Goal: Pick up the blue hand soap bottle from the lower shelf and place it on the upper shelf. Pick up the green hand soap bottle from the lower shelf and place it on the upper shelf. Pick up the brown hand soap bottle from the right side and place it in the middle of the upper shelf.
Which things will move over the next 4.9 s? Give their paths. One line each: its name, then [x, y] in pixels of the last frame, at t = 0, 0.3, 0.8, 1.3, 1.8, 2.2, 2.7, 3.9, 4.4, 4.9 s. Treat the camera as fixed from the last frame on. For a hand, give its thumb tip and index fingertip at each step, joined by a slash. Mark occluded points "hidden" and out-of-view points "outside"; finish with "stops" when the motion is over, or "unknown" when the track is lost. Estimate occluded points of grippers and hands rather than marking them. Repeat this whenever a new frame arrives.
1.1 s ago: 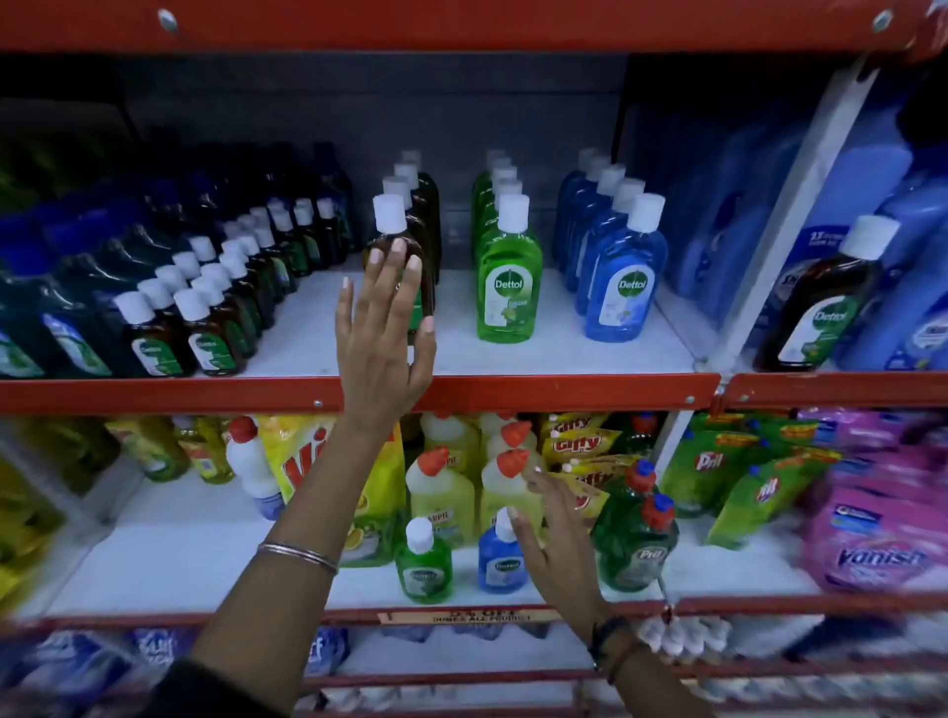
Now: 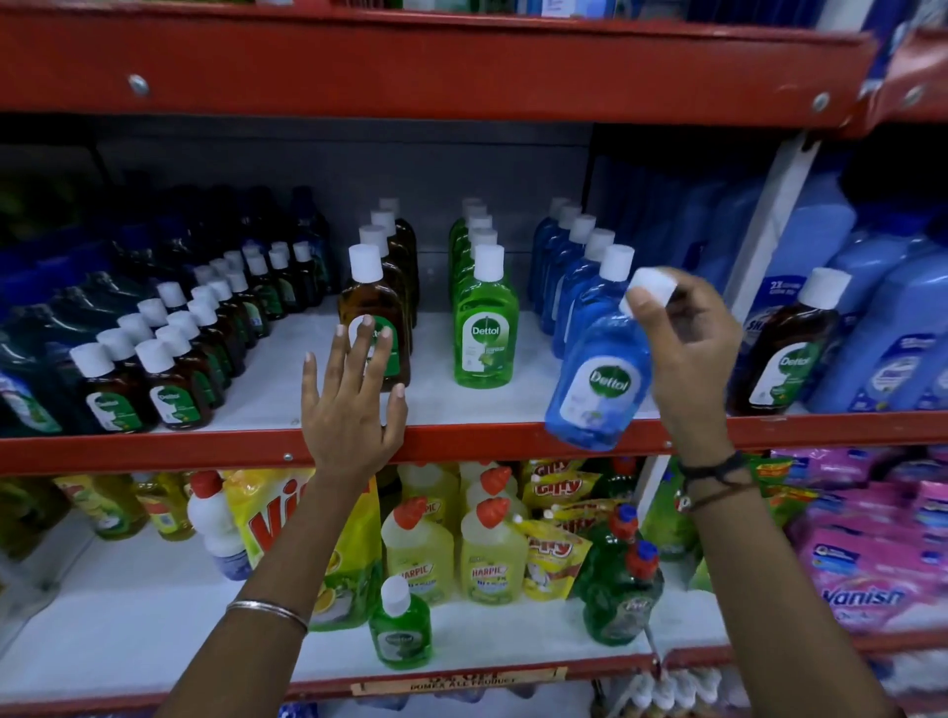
blue Dettol bottle: [604, 376] [627, 347] [615, 353] stops
green Dettol bottle: [400, 631] [400, 631] [400, 631] [400, 631] [403, 618] [467, 483] [496, 348] [488, 358] stops
brown Dettol bottle: [787, 355] [787, 355] [787, 355] [787, 355] [787, 355] [787, 355] [787, 355] [787, 352] [764, 333] [420, 339]
left hand: [394, 378]/[378, 323] [398, 382]/[383, 324] [397, 383]/[381, 325] [384, 387]/[366, 335] [385, 390]/[367, 336] [383, 390]/[366, 336] [382, 390]/[366, 337] [378, 392]/[360, 340] [375, 395]/[354, 340] [309, 393]/[289, 337]
right hand: [643, 282]/[649, 274] [648, 264]/[654, 258] [627, 300]/[648, 277] [428, 548]/[440, 512] [397, 612]/[401, 576] [484, 428]/[483, 393] [502, 277]/[507, 261] [743, 359]/[819, 341] [705, 331]/[825, 314] [351, 354]/[458, 314]

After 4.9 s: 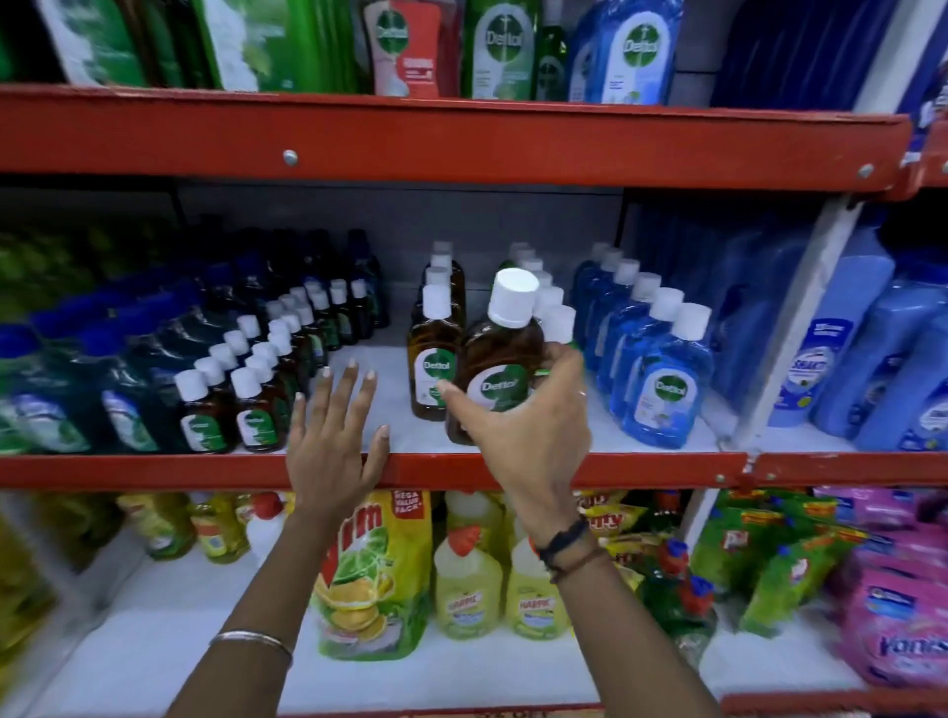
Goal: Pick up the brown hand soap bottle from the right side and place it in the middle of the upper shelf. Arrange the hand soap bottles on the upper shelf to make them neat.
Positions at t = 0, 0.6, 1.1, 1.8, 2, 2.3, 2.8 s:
green Dettol bottle: [549, 390] [549, 390] [549, 390] [549, 390] [549, 390] [553, 389] [571, 380]
brown Dettol bottle: [496, 372] [444, 386] [433, 389] stops
left hand: [382, 419]/[366, 367] [381, 420]/[368, 370] [381, 384]/[398, 355] [512, 385]/[525, 355] [508, 367]/[520, 349] [507, 372]/[526, 357] [580, 395]/[585, 367]
right hand: [443, 384]/[536, 349] [395, 388]/[472, 373] [465, 372]/[452, 358] [591, 409]/[592, 378] [601, 397]/[590, 365] [612, 383]/[582, 360] [714, 404]/[681, 369]

